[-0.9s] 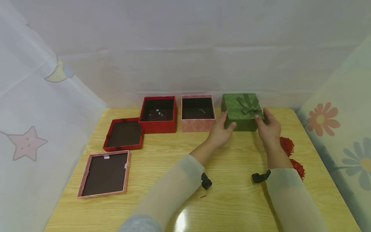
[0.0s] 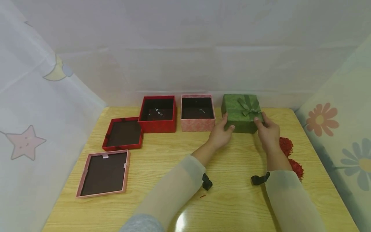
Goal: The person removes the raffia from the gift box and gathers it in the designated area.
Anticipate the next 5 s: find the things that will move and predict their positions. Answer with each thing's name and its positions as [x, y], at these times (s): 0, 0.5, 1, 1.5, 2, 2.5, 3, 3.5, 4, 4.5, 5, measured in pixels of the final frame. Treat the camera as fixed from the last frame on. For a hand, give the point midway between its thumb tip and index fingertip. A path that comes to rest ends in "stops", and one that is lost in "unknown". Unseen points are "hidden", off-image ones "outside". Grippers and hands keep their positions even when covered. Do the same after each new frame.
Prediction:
green gift box lid with bow: [243, 108] [243, 112] [243, 119] [242, 126] [241, 134] [239, 142] [232, 147] [220, 147] [208, 145] [205, 142] [206, 141]
green gift box base: [242, 127] [241, 131] [241, 138] [240, 146] [239, 155] [238, 164] [231, 170] [219, 171] [207, 168] [205, 165] [206, 164]
left hand: [225, 118] [224, 125] [224, 133] [223, 141] [221, 150] [217, 159] [210, 165] [198, 165] [185, 161] [182, 158] [183, 156]
right hand: [256, 114] [256, 119] [257, 126] [256, 135] [255, 144] [253, 154] [246, 160] [233, 160] [221, 158] [217, 154] [218, 153]

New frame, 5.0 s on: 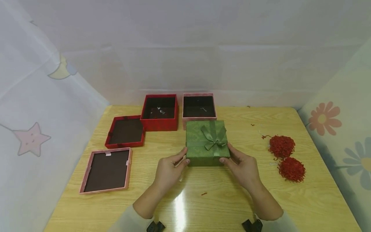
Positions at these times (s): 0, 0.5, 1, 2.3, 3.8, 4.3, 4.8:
green gift box lid with bow: [207, 139] [208, 136] [205, 133] [174, 137] [154, 160] [156, 163] [155, 164]
left hand: [184, 154] [184, 151] [179, 148] [140, 151] [132, 169] [137, 171] [139, 171]
right hand: [220, 151] [222, 149] [220, 145] [194, 148] [168, 167] stops

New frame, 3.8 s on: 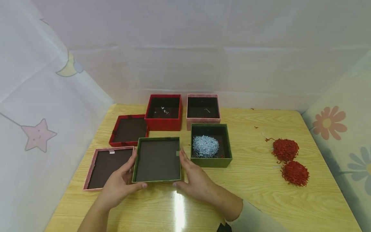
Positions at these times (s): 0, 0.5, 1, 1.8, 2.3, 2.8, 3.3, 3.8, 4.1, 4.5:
left hand: [136, 167] [141, 170] [142, 169] [140, 164] [144, 161] [153, 158] [169, 152] [179, 149] [186, 147] [188, 148]
right hand: [172, 167] [172, 169] [171, 168] [169, 167] [172, 164] [177, 160] [187, 150] [196, 142] stops

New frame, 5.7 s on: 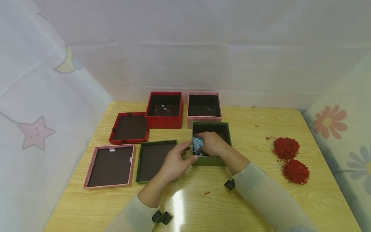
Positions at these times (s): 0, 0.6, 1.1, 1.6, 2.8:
light blue raffia bundle: [199, 144] [202, 142] [207, 137] [219, 132] [253, 140]
right hand: [192, 142] [196, 138] [202, 134] [214, 128] [250, 138]

